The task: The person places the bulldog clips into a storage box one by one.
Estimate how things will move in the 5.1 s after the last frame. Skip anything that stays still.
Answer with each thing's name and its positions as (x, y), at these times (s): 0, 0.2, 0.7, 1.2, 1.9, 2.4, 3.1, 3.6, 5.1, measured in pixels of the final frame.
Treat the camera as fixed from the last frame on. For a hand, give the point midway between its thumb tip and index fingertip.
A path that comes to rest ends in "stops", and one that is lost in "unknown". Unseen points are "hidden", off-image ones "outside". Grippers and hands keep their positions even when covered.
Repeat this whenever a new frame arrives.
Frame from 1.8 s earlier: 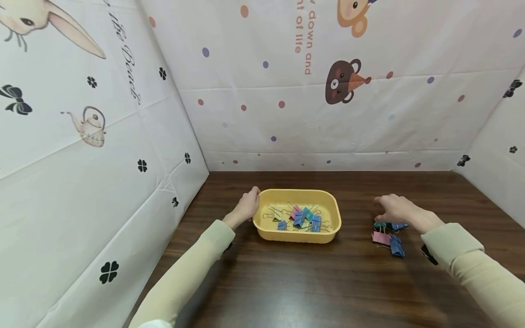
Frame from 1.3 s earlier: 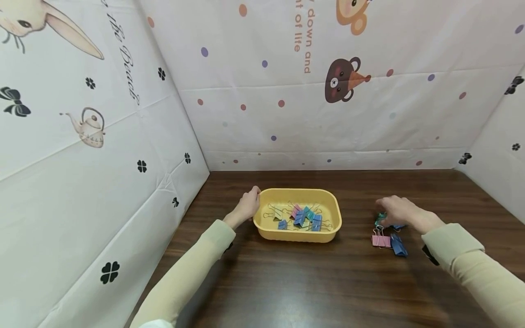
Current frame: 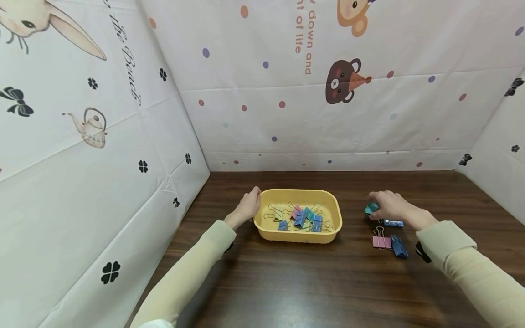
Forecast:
teal bulldog clip: (372, 209) (370, 206) (363, 200) (351, 195) (327, 195) (319, 197) (307, 209) stops
right hand: (371, 210) (370, 208) (362, 201) (351, 196) (327, 197) (318, 199) (352, 189) (383, 198) (393, 211)

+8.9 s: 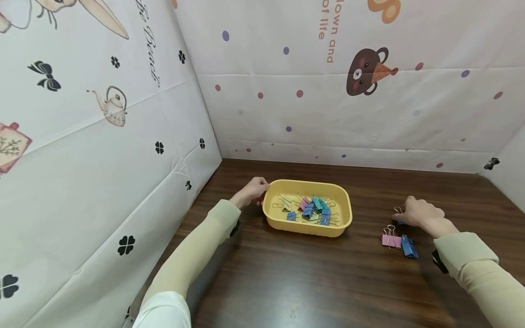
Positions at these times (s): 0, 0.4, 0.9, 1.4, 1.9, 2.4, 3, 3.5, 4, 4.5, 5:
blue bulldog clip: (401, 221) (401, 222) (401, 219) (402, 220) (401, 219) (401, 218) (400, 215) (400, 214) (400, 213) (396, 204) (385, 193)
right hand: (409, 214) (409, 213) (408, 213) (409, 212) (408, 211) (408, 210) (407, 206) (408, 206) (408, 204) (403, 196) (385, 187)

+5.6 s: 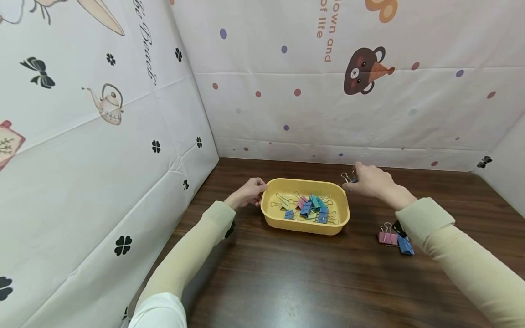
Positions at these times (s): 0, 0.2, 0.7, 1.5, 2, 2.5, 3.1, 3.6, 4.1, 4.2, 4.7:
blue bulldog clip: (354, 181) (346, 181) (335, 188) (323, 207) stops
right hand: (352, 181) (344, 181) (333, 188) (326, 192) (351, 191) (385, 205) (390, 225) (390, 226) (391, 230) (391, 231) (387, 223)

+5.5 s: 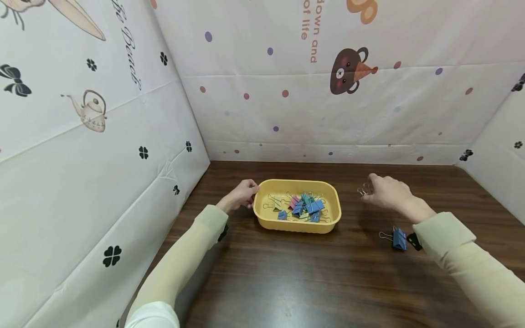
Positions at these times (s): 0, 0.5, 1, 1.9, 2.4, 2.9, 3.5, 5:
pink bulldog clip: (370, 194) (358, 183) (343, 180) (326, 183) (324, 186) (321, 189) (315, 193) (315, 193)
right hand: (370, 190) (358, 181) (342, 176) (323, 183) (321, 186) (321, 185) (336, 184) (368, 190)

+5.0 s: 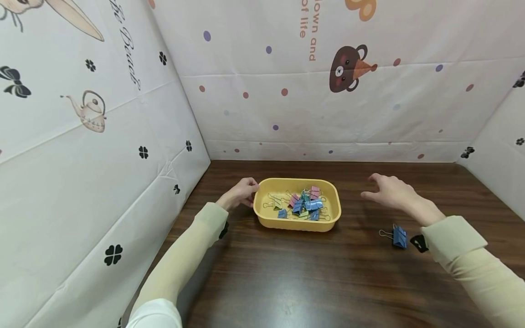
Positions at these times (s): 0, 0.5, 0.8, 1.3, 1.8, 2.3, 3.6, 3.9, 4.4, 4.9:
blue bulldog clip: (399, 238) (399, 238) (399, 238) (399, 238) (399, 238) (399, 238) hidden (391, 227) (384, 205) (370, 187)
right hand: (368, 188) (371, 189) (374, 190) (381, 192) (386, 195) (393, 210) unknown

